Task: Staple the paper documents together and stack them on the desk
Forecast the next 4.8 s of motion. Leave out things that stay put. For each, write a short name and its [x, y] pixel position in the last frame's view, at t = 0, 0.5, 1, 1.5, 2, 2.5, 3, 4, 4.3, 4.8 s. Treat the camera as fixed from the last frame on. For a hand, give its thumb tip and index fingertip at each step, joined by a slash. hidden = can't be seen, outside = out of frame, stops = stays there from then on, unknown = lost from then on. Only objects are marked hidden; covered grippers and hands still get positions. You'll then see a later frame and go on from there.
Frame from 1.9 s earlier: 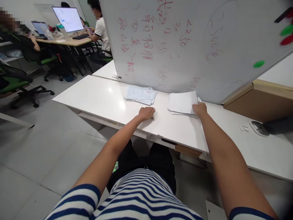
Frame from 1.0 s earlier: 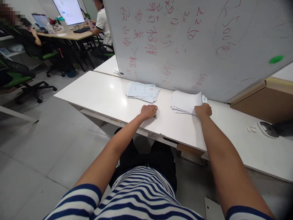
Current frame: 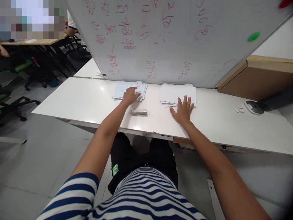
pale blue printed forms with red stamp: [128, 89] [129, 89] [128, 85] [129, 88] [130, 87] [129, 85] [128, 87] [155, 108] [166, 137] [167, 143]
left hand: [140, 94]/[137, 89] [138, 94]/[133, 89] [128, 90]/[124, 85] [136, 95]/[130, 92] [137, 93]/[129, 91] [133, 87]/[127, 83] [131, 92]/[131, 92] [147, 112]/[146, 110] [165, 148]/[166, 145] [142, 133]/[142, 128]
right hand: [171, 108]/[178, 98] [171, 107]/[179, 98] [172, 107]/[179, 99] [173, 107]/[179, 99] [173, 107]/[178, 98] [173, 107]/[178, 99] [173, 107]/[178, 99] [175, 116]/[163, 107] [181, 140]/[175, 138] [179, 146]/[177, 142]

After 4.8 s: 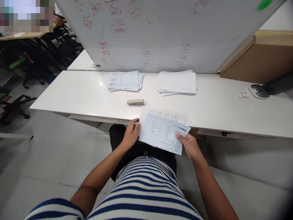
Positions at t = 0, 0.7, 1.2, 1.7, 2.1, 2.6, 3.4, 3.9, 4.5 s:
pale blue printed forms with red stamp: [164, 131] [163, 131] [165, 132] [161, 133] [159, 133] [160, 130] [164, 106] [164, 102] [167, 106]
left hand: [139, 123]/[139, 118] [138, 122]/[140, 123] [140, 125]/[141, 128] [147, 130]/[147, 127] [148, 131]/[148, 130] [145, 129]/[147, 130] [150, 107]/[148, 101] [152, 105]/[152, 102] [154, 106]/[154, 107]
right hand: [177, 134]/[175, 131] [176, 130]/[177, 129] [179, 130]/[180, 129] [173, 130]/[174, 130] [171, 131]/[172, 132] [175, 132]/[180, 128] [174, 109]/[178, 100] [171, 108]/[172, 105] [171, 110]/[172, 107]

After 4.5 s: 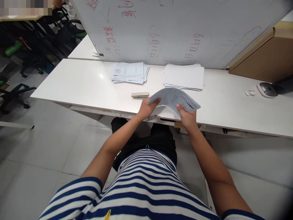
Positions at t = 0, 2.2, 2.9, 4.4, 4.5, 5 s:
pale blue printed forms with red stamp: [173, 99] [164, 109] [163, 108] [176, 114] [176, 114] [199, 78]
left hand: [160, 98]/[159, 100] [147, 86]/[148, 90] [148, 86]/[148, 88] [137, 98]/[136, 95] stops
right hand: [177, 103]/[178, 100] [170, 113]/[170, 110] [170, 114]/[170, 111] [182, 119]/[181, 113] [182, 119]/[181, 113] [201, 89]/[204, 86]

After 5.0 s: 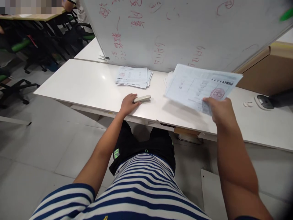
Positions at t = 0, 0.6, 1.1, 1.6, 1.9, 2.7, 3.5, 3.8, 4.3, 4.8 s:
pale blue printed forms with red stamp: [201, 88] [183, 84] [188, 84] stops
printed paper set with red stamps: hidden [133, 75] [133, 75] [133, 75] [132, 74] [132, 72] [182, 95] [171, 111] [165, 115] [165, 118]
left hand: [140, 103]/[139, 99] [139, 102]/[138, 99] [142, 81]/[138, 78] [143, 81]/[138, 76] [142, 81]/[136, 75] [139, 78]/[134, 77] [172, 109]/[171, 101] [168, 118]/[166, 113] [164, 130]/[164, 118] [163, 127]/[166, 125]
right hand: [202, 99]/[205, 96] [194, 90]/[200, 84] [180, 102]/[195, 90] [180, 99]/[193, 89] [180, 99]/[191, 89] [179, 99]/[189, 90] [180, 106]/[174, 106] [180, 119]/[178, 124] [177, 124]/[175, 130] [186, 121]/[176, 123]

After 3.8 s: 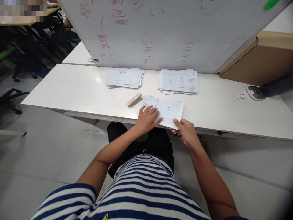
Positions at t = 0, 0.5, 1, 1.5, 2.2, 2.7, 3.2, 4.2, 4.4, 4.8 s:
printed paper set with red stamps: [163, 111] [158, 115] [158, 118] [162, 124] [164, 123] [163, 122] [163, 122] [162, 129] [161, 129] [161, 127]
left hand: [161, 118]/[160, 113] [159, 130]/[158, 118] [157, 127]/[160, 124] [155, 114]/[154, 109] [133, 82]/[125, 77] [131, 80]/[126, 76] [172, 134]/[169, 122] [142, 127]/[142, 131] [142, 126]/[138, 132] [142, 127]/[137, 132]
right hand: [173, 118]/[172, 122] [171, 123]/[170, 129] [180, 119]/[170, 121] [173, 128]/[172, 126] [176, 129]/[173, 127] [175, 128]/[172, 126] [188, 122]/[172, 122] [175, 131]/[173, 130] [174, 130]/[173, 129] [176, 128]/[176, 126]

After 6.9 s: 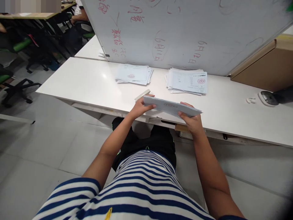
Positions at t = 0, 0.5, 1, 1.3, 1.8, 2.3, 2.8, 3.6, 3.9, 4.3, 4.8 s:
beige stapler: [142, 95] [142, 95] [142, 95] [142, 95] [146, 98] [150, 96] stops
printed paper set with red stamps: [171, 106] [172, 107] [173, 109] [176, 115] [172, 121] [166, 118] stops
left hand: [156, 106]/[155, 98] [159, 106]/[157, 103] [161, 108]/[158, 105] [159, 98]/[156, 95] [150, 91]/[150, 96] [157, 90]/[155, 95] [157, 94]/[159, 91] [157, 94]/[159, 91] [157, 94]/[159, 92] stops
right hand: [178, 112]/[180, 104] [177, 113]/[179, 106] [177, 118]/[179, 112] [182, 125]/[185, 117] [177, 129]/[177, 123] [171, 126]/[171, 121] [171, 125]/[171, 121] [169, 125]/[170, 120] stops

